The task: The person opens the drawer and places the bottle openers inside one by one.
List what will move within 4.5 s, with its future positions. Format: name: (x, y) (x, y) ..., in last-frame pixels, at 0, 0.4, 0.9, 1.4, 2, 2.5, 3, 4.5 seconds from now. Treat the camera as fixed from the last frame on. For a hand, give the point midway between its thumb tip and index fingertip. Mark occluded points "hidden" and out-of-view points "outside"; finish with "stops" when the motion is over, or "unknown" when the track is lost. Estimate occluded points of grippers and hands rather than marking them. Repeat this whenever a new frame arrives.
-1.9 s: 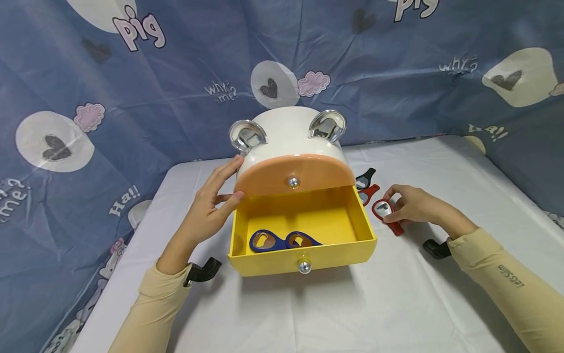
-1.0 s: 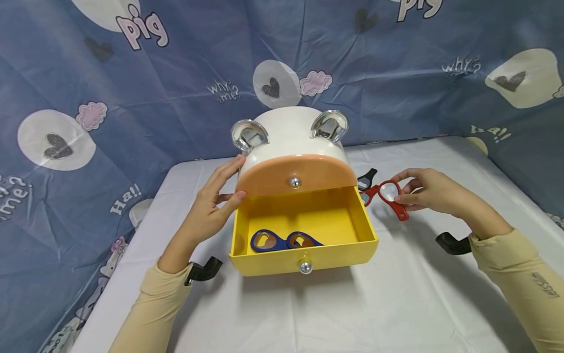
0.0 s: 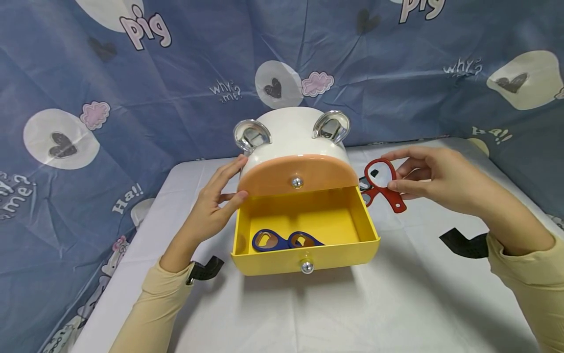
red bottle opener: (385, 183) (369, 186) (349, 199) (342, 209) (337, 215) (330, 227) stops
right hand: (378, 176) (362, 180) (340, 196) (330, 205) (325, 212) (322, 214) (336, 203) (303, 282)

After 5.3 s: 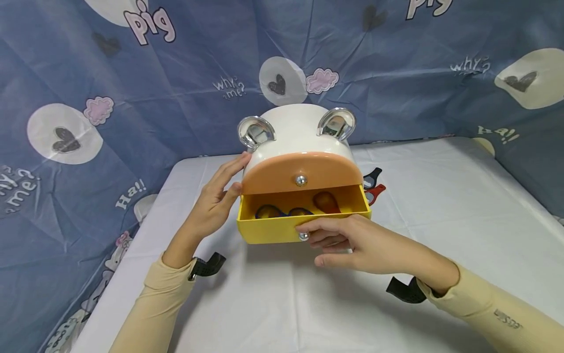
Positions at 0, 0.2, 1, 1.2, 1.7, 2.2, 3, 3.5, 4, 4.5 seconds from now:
yellow drawer: (304, 219) (303, 212) (301, 204) stops
right hand: (301, 247) (299, 232) (299, 220) (299, 223) (301, 239) (301, 238) (298, 237) (299, 238) (296, 234) (293, 240)

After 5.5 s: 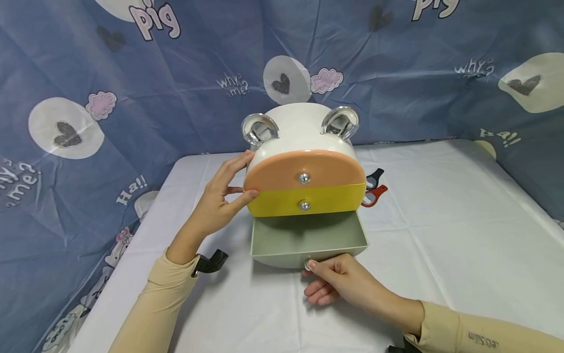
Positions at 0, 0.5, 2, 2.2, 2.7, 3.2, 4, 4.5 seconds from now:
right hand: (299, 272) (299, 283) (312, 322) (320, 303) (351, 242) (372, 192) (381, 169) (382, 169)

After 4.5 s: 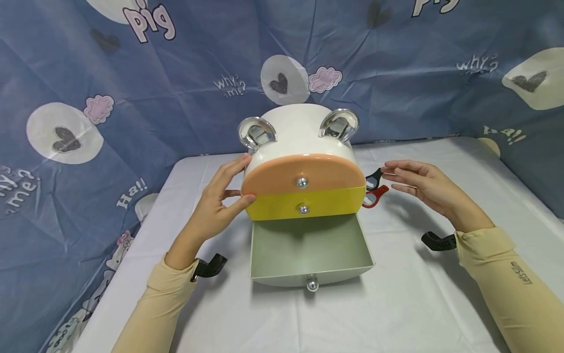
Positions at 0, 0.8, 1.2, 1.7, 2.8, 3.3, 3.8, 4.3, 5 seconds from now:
red bottle opener: (375, 197) (375, 197) (374, 196) (376, 195) (380, 209) (379, 209) (381, 215) (382, 218) (388, 218)
right hand: (383, 170) (374, 180) (372, 187) (373, 193) (389, 212) (376, 209) (377, 216) (375, 216) (379, 212)

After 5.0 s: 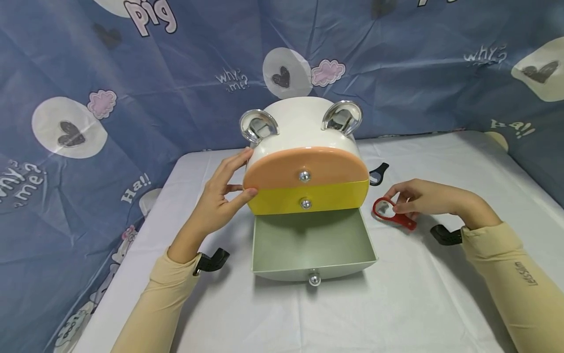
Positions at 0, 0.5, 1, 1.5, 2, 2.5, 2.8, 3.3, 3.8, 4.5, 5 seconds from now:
red bottle opener: (392, 213) (395, 201) (393, 199) (380, 212) (348, 223) (320, 231) (310, 240) (301, 245) (294, 250) (301, 255) (309, 255)
right hand: (383, 208) (388, 195) (387, 194) (375, 206) (345, 217) (319, 228) (306, 236) (297, 241) (288, 246) stops

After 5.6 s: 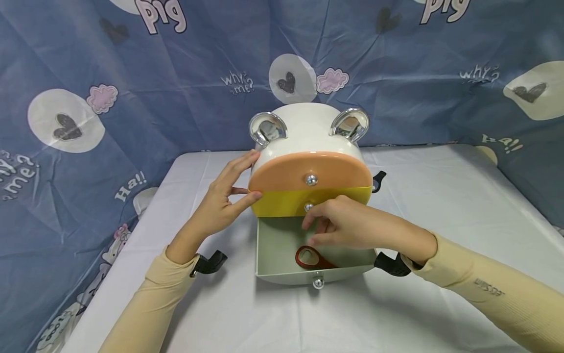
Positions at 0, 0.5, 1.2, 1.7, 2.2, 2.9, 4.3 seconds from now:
right hand: (303, 239) (314, 228) (332, 209) (349, 192) (368, 164) (374, 160) (371, 176)

